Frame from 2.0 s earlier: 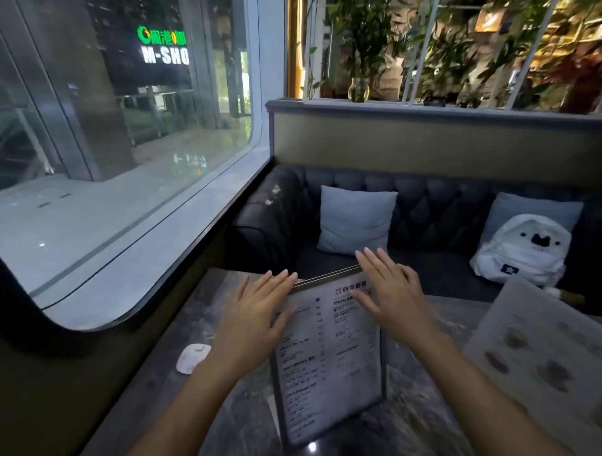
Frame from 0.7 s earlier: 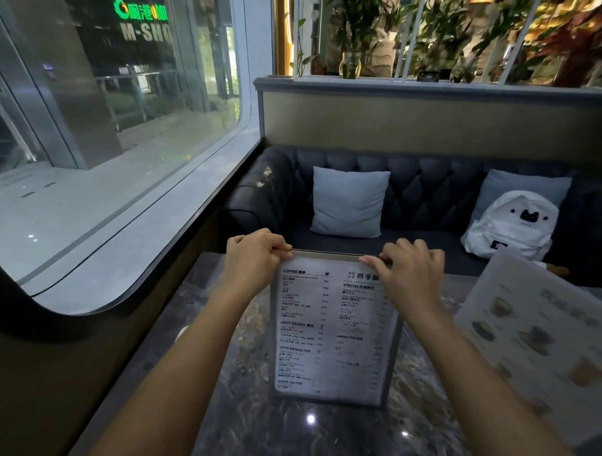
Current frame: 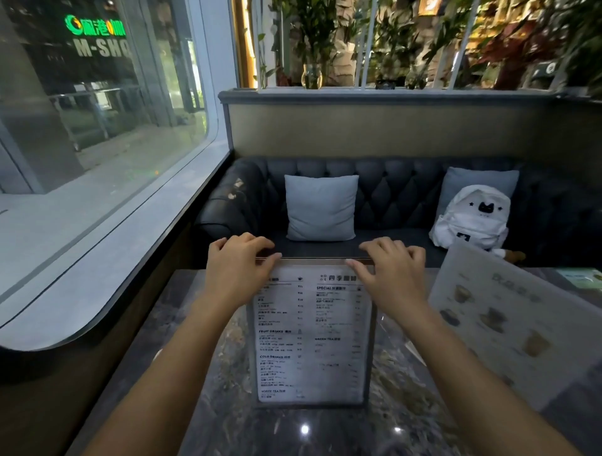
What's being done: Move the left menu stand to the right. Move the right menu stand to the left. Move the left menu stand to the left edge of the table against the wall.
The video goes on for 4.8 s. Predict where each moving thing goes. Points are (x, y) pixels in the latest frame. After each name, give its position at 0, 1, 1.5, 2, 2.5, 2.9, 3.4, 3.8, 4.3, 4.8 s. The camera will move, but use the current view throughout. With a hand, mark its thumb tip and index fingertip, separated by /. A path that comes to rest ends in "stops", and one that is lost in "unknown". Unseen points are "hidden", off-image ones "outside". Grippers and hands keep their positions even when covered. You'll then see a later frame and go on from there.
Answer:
gray-framed text menu stand: (311, 334) (325, 324) (325, 324) (325, 324) (325, 324) (325, 324) (325, 324) (311, 331) stops
clear acrylic menu stand with drink pictures: (494, 329) (510, 340) (507, 337) (501, 342) (496, 343) (487, 336) stops
left hand: (279, 248)/(274, 241) (479, 261)/(500, 246) (483, 254)/(503, 253) (489, 270)/(512, 270) (491, 282)/(510, 269) (464, 262)/(457, 241) (320, 245)/(318, 232) (267, 269)/(259, 246) (256, 338)/(256, 322) (256, 350)/(259, 345)
right hand: (350, 256)/(362, 247) outside/(593, 307) outside/(596, 297) (596, 286)/(581, 272) (582, 278)/(573, 269) (545, 250)/(540, 241) (379, 249)/(380, 241) (370, 261)/(379, 246) (367, 329)/(364, 321) (372, 337)/(367, 334)

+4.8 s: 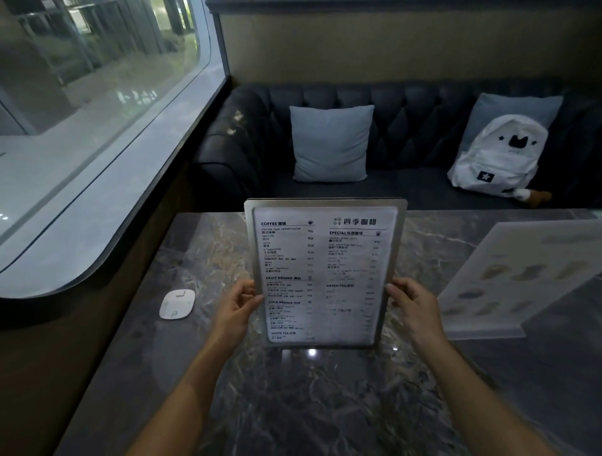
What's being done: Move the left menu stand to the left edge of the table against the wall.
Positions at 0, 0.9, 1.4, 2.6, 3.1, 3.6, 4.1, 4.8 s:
gray-framed text menu stand: (323, 276) (192, 332) (67, 438) outside outside outside outside outside
left hand: (262, 297)/(265, 292) (127, 403)/(120, 402) outside outside outside outside outside outside
right hand: (386, 284)/(381, 282) (274, 302)/(266, 299) (170, 351)/(157, 353) (145, 377)/(144, 364) (181, 394)/(181, 388) (176, 394)/(174, 393) (116, 400)/(123, 387) (133, 407)/(130, 386)

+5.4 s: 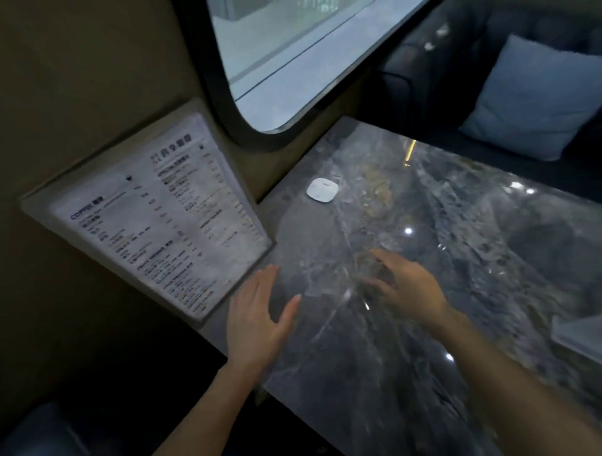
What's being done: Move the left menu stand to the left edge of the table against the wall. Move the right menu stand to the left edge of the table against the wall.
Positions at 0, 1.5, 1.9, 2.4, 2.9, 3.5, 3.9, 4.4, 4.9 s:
clear acrylic menu stand with drink pictures: (580, 337) outside outside (569, 224) (373, 149) (304, 143) (281, 124) (269, 121) (267, 120)
left hand: (299, 294)/(277, 267) outside outside (456, 217)/(457, 216) (300, 178)/(305, 177) (254, 165)/(253, 164) (239, 101)/(239, 103) (225, 89)/(224, 98) (223, 93)/(220, 87)
right hand: (367, 279)/(370, 247) outside outside outside (413, 143)/(425, 139) (341, 133)/(347, 129) (318, 118)/(323, 115) (303, 108)/(308, 110) (302, 111)/(306, 108)

